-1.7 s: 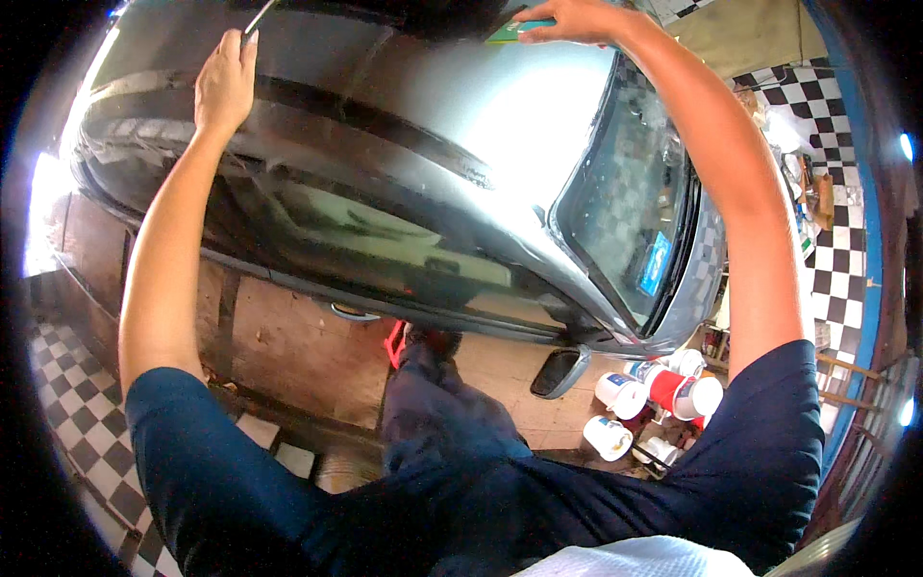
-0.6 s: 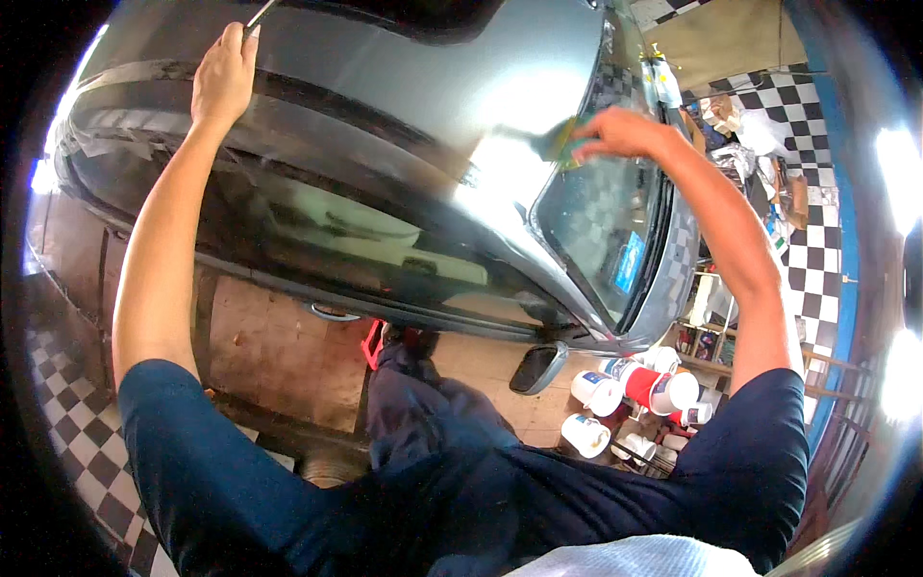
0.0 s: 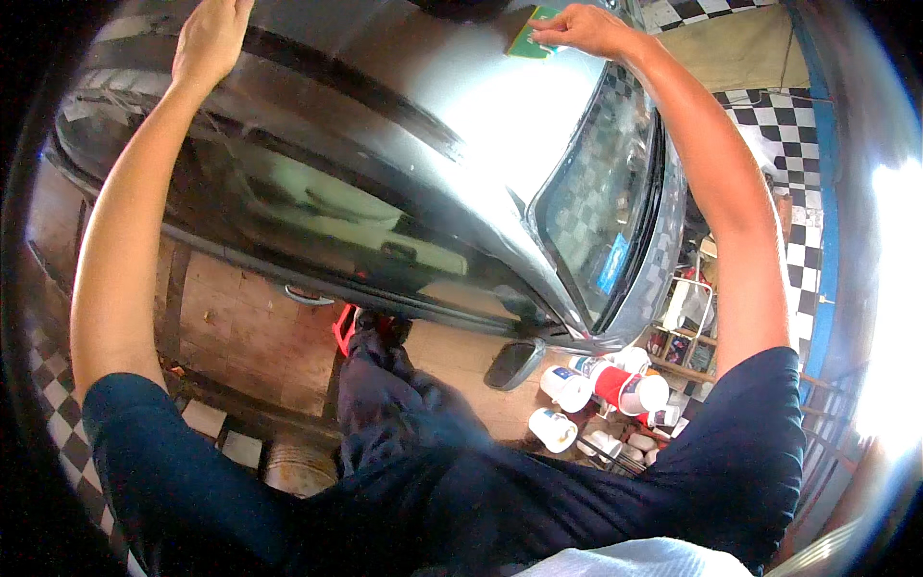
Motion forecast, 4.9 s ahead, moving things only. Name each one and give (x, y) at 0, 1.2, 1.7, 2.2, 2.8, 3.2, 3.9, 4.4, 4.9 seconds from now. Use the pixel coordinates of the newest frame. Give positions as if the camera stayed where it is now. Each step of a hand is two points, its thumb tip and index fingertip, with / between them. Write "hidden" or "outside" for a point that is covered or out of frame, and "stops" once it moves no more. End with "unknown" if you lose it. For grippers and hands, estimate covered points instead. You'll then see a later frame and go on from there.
teal squeegee with yellow blade: (541, 33) (618, 98) (596, 105) (585, 53) (567, 7) (631, 87) (601, 68) (607, 148) (599, 169)
right hand: (542, 43)/(550, 37) (596, 85)/(606, 80) (585, 98)/(600, 105) (570, 41)/(574, 52) outside/(568, 8) (611, 71)/(627, 79) (585, 62)/(600, 76) (591, 129)/(613, 131) (582, 162)/(598, 152)

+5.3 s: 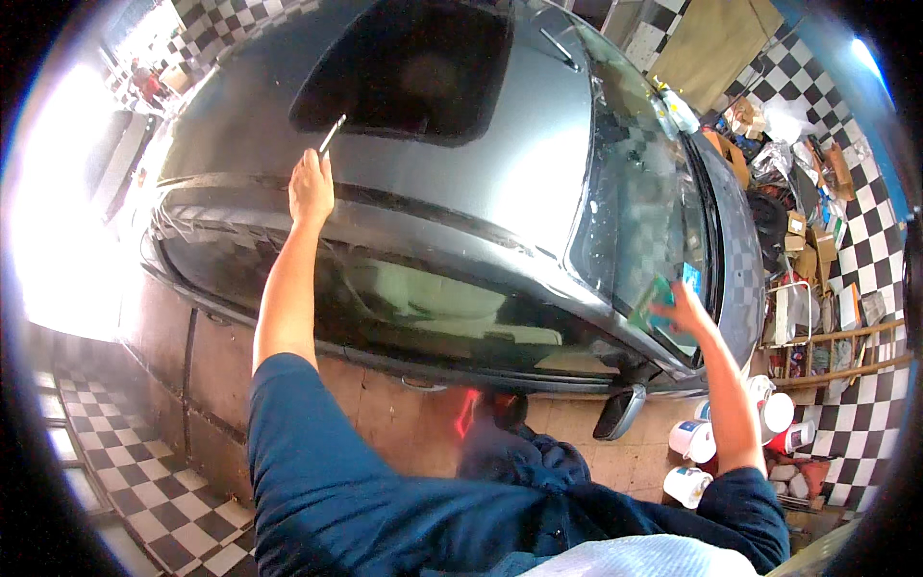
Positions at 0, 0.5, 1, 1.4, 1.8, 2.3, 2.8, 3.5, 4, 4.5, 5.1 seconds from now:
teal squeegee with yellow blade: (660, 304) (643, 467) (636, 425) (629, 425) (631, 425) (602, 426) (607, 405) (598, 361) (588, 155) (521, 99) (530, 93)
slim metal utility knife: (329, 138) (373, 205) (499, 411) (494, 399) (497, 411) (548, 406) (554, 377) (558, 338) (331, 144) (340, 159) (349, 166)
left hand: (328, 154)/(317, 160) (382, 219)/(382, 223) (505, 420)/(505, 425) (504, 415)/(506, 417) (504, 422)/(503, 425) (577, 417)/(574, 399) (584, 390)/(584, 401) (580, 354)/(580, 362) (350, 142)/(353, 169) (349, 153)/(346, 177) (356, 161)/(343, 176)
right hand: (653, 310)/(670, 290) (635, 474)/(645, 465) (629, 438)/(642, 418) (623, 435)/(634, 419) (626, 436)/(637, 421) (620, 422)/(603, 423) (624, 399)/(606, 392) (589, 370)/(596, 333) (578, 155)/(581, 149) (513, 95)/(511, 90) (524, 89)/(524, 83)

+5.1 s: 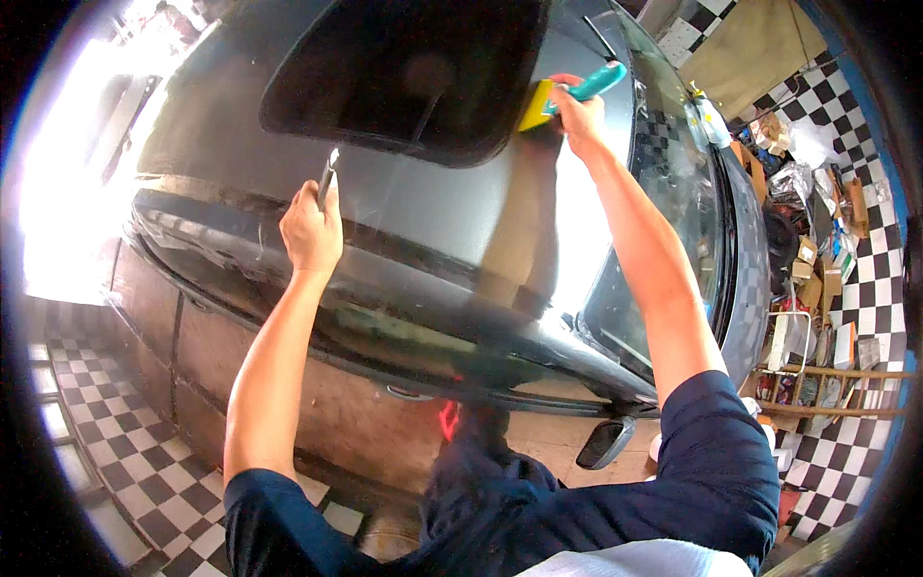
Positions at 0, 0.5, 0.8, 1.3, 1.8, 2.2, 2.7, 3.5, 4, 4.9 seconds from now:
teal squeegee with yellow blade: (565, 97) (584, 71) (568, 61) (575, 51) (581, 41) (588, 48) (565, 68) (475, 57) (455, 36) (587, 36)
slim metal utility knife: (326, 180) (327, 186) (326, 190) (328, 193) (328, 197) (333, 194) (341, 183) (356, 176) (351, 187) (346, 192)
left hand: (334, 178)/(320, 191) (332, 185)/(319, 193) (333, 185)/(321, 198) (332, 188)/(320, 203) (333, 196)/(320, 202) (337, 191)/(322, 199) (340, 190)/(327, 195) (349, 191)/(334, 195) (345, 197)/(331, 199) (342, 198)/(328, 205)
right hand: (558, 90)/(558, 82) (569, 65)/(569, 57) (560, 54)/(560, 47) (562, 44)/(563, 38) (565, 36)/(570, 32) (573, 42)/(577, 36) (552, 64)/(557, 54) (466, 49)/(474, 42) (441, 20)/(440, 30) (580, 24)/(587, 27)

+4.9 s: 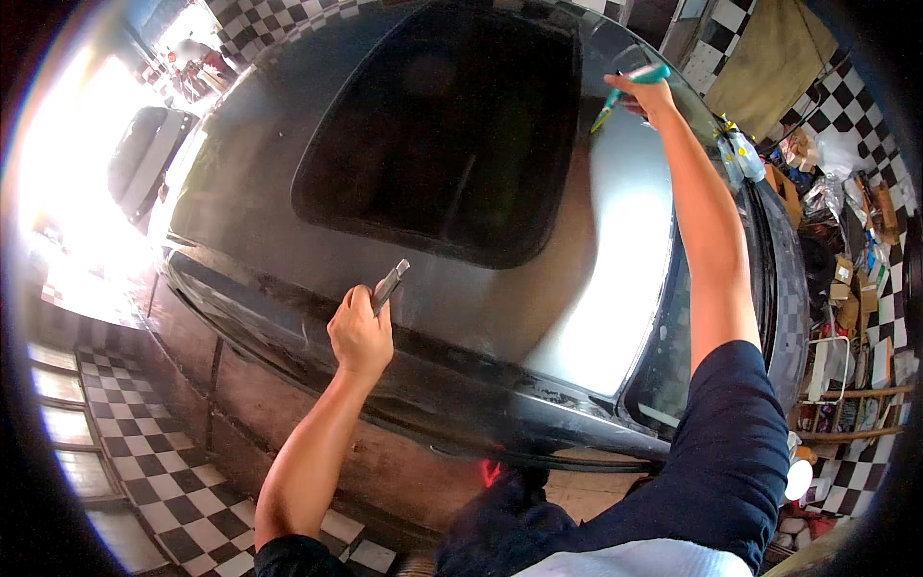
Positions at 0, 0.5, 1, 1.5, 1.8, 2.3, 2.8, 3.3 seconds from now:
teal squeegee with yellow blade: (619, 92) (641, 145) (525, 23) (548, 51) (571, 113) (591, 187) (677, 343) (653, 270)
slim metal utility knife: (387, 287) (394, 285) (394, 288) (391, 297) (395, 280) (400, 258) (391, 249) (380, 243)
left hand: (383, 294)/(369, 300) (390, 296)/(374, 299) (385, 295)/(370, 303) (382, 300)/(370, 310) (386, 290)/(373, 295) (391, 280)/(376, 282) (387, 270)/(371, 270) (380, 264)/(363, 261)
right hand: (611, 80)/(618, 81) (669, 154)/(665, 141) (542, 25)/(546, 14) (560, 46)/(557, 39) (598, 114)/(588, 101) (622, 186)/(606, 155) (706, 344)/(698, 316) (687, 291)/(676, 262)

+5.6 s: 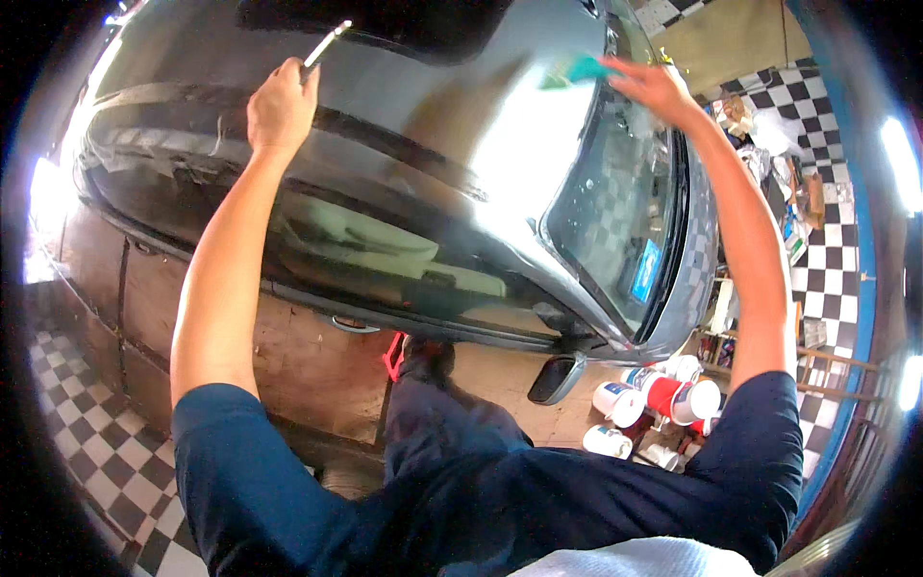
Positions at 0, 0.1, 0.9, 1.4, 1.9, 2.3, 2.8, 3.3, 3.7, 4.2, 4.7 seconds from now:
teal squeegee with yellow blade: (581, 71) (553, 50) (617, 186) (587, 411) (566, 459) (572, 412) (553, 427) (547, 424) (550, 423) (554, 422) (550, 409)
slim metal utility knife: (322, 49) (320, 48) (330, 47) (317, 47) (429, 340) (342, 385) (398, 373) (358, 380) (392, 376) (383, 383) (385, 394)
left hand: (316, 65)/(299, 69) (314, 64)/(295, 69) (323, 66)/(306, 67) (314, 56)/(301, 64) (443, 341)/(441, 350) (348, 391)/(344, 401) (404, 387)/(399, 389) (368, 394)/(367, 402) (398, 393)/(390, 394) (391, 399)/(384, 403) (392, 408)/(389, 411)
right hand: (620, 94)/(609, 71) (593, 73)/(584, 49) (641, 215)/(637, 191) (596, 428)/(603, 415) (568, 461)/(567, 471) (577, 421)/(573, 428) (556, 429)/(557, 438) (552, 428)/(552, 436) (555, 427)/(555, 437) (558, 423)/(560, 432) (559, 415)/(559, 422)

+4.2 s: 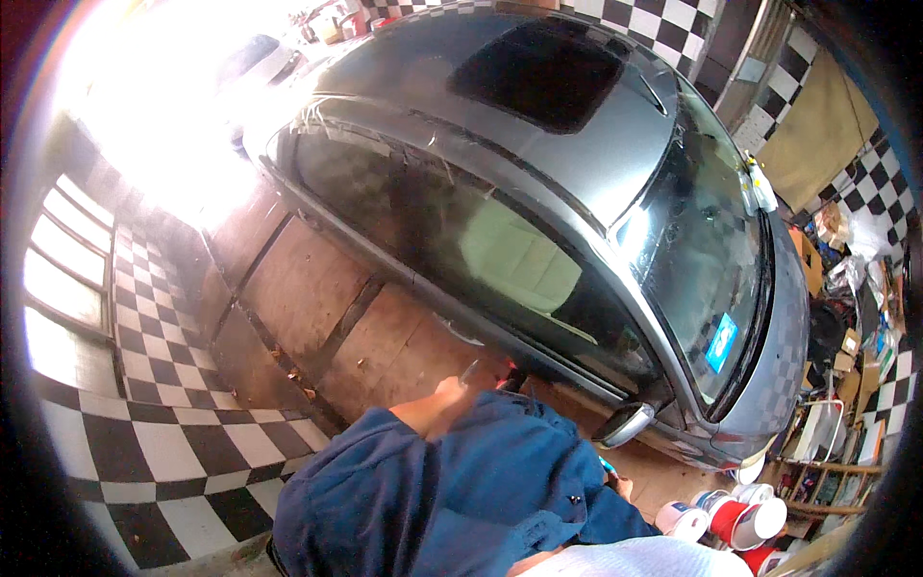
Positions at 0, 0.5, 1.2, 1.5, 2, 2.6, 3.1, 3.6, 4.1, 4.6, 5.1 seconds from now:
teal squeegee with yellow blade: (607, 467) (607, 452) (608, 473) (608, 470) (636, 303) (562, 176) (660, 267) (641, 288) (608, 434) (575, 482) (580, 468)
slim metal utility knife: (469, 371) (466, 382) (462, 389) (467, 383) (460, 385) (432, 415) (446, 378) (440, 380) (440, 368) (453, 360) (464, 355)
left hand: (470, 385)/(462, 390) (467, 395)/(462, 401) (466, 400)/(459, 405) (470, 394)/(463, 401) (467, 394)/(461, 401) (438, 422)/(438, 427) (451, 388)/(450, 393) (442, 389)/(439, 394) (452, 373)/(448, 380) (455, 375)/(453, 380) (465, 367)/(462, 374)
right hand: (610, 469)/(610, 479) (613, 460)/(612, 469) (612, 474)/(610, 481) (612, 473)/(610, 481) (646, 332)/(653, 317) (577, 187)/(571, 174) (672, 278)/(673, 264) (651, 309)/(654, 294) (614, 443)/(617, 439) (581, 488)/(580, 486) (586, 473)/(586, 471)

